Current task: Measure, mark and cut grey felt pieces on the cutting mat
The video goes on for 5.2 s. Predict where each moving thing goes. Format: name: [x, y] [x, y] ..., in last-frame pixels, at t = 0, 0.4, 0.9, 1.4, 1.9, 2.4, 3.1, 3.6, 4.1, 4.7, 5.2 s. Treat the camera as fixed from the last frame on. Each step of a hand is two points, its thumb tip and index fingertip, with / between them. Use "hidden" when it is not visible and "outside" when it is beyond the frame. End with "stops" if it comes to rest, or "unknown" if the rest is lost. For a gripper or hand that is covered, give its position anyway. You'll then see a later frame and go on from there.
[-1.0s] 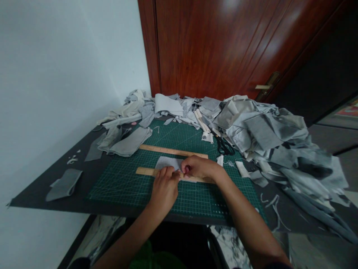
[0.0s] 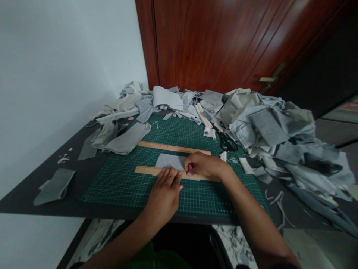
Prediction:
pink tailor's chalk: [189, 168] [188, 167] [189, 167] [189, 167] [189, 169] [189, 170] [188, 168] [185, 158] [189, 154] [185, 157] [157, 188]
left hand: [179, 186]/[183, 175] [179, 186]/[184, 174] [179, 186]/[183, 174] [180, 186]/[182, 174] [185, 191]/[185, 177] [188, 194]/[182, 175] [182, 188]/[184, 178] [169, 177]/[182, 178] [170, 172]/[178, 176] [172, 172]/[178, 173] [170, 169]/[175, 169]
right hand: [190, 175]/[188, 174] [190, 175]/[188, 174] [190, 176]/[188, 174] [190, 176]/[188, 174] [191, 176]/[188, 175] [191, 176]/[189, 176] [190, 173]/[187, 174] [183, 162]/[185, 160] [186, 155]/[188, 155] [183, 159]/[186, 157] [162, 189]/[156, 189]

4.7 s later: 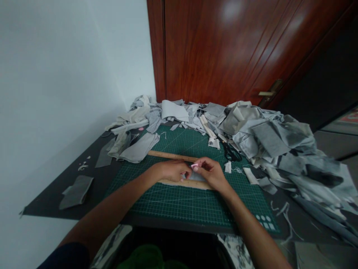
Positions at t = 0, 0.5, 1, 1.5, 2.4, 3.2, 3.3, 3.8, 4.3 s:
pink tailor's chalk: [194, 166] [168, 194] hidden hidden hidden hidden hidden hidden hidden
right hand: [193, 168]/[194, 166] [173, 196]/[167, 195] [174, 190]/[169, 191] [172, 188]/[170, 190] [163, 185]/[163, 189] [179, 189]/[178, 191] [177, 189]/[175, 190] [170, 187]/[170, 190] [162, 187]/[163, 192]

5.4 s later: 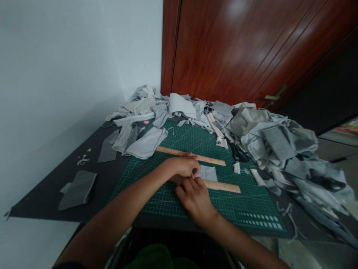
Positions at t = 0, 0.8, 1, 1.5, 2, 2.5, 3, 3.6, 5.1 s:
left hand: [190, 174]/[193, 177] [190, 175]/[192, 177] [191, 175]/[192, 177] [189, 174]/[192, 177] [190, 175]/[192, 176] [192, 179]/[193, 176] [192, 178]/[193, 177] [193, 178]/[197, 177] [193, 178]/[199, 181]
right hand: [180, 186]/[180, 191] [183, 187]/[180, 189] [178, 186]/[176, 189] [175, 185]/[174, 188] [181, 184]/[181, 190] [208, 191]/[203, 191] [204, 190]/[197, 189] [213, 191]/[206, 193] [223, 192]/[216, 192]

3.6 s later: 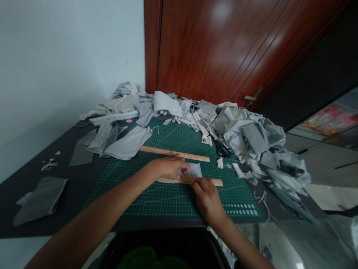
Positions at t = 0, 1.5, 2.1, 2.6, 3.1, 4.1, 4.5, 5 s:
right hand: [197, 188]/[190, 190] [207, 188]/[201, 188] [209, 186]/[205, 185] [210, 189]/[200, 186] [211, 188]/[201, 187] [211, 187]/[200, 185] [202, 187]/[191, 185] [197, 188]/[189, 187]

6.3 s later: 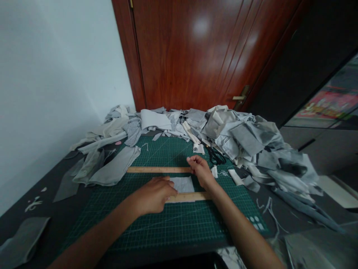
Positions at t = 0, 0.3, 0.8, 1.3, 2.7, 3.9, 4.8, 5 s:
wooden ruler: [165, 170] [165, 170] [166, 172] [167, 172] [162, 189] [164, 183] stops
left hand: [167, 198]/[176, 199] [181, 214]/[179, 198] [191, 234]/[179, 195] [191, 236]/[179, 195] [191, 239]/[178, 195] [193, 242]/[179, 196] [192, 241]/[178, 196] [192, 244]/[179, 196]
right hand: [188, 159]/[190, 163] [186, 167]/[185, 163] [186, 171]/[185, 171] [187, 172]/[186, 173] [188, 185]/[189, 186] [183, 185]/[181, 187] [188, 185]/[184, 184] [194, 189]/[190, 178]

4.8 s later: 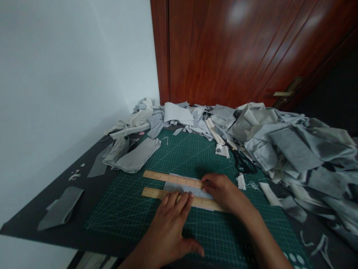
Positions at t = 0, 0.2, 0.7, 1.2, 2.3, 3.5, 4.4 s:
left hand: [207, 253]/[194, 197] [206, 258]/[195, 197] [204, 253]/[194, 196] [202, 251]/[194, 195] [197, 236]/[192, 198] [182, 201]/[194, 185] [180, 199]/[194, 185]
right hand: [206, 188]/[201, 185] [213, 193]/[209, 180] [220, 192]/[217, 183] [220, 191]/[216, 183] [197, 208]/[197, 210] [199, 209]/[198, 211] [197, 218]/[198, 211]

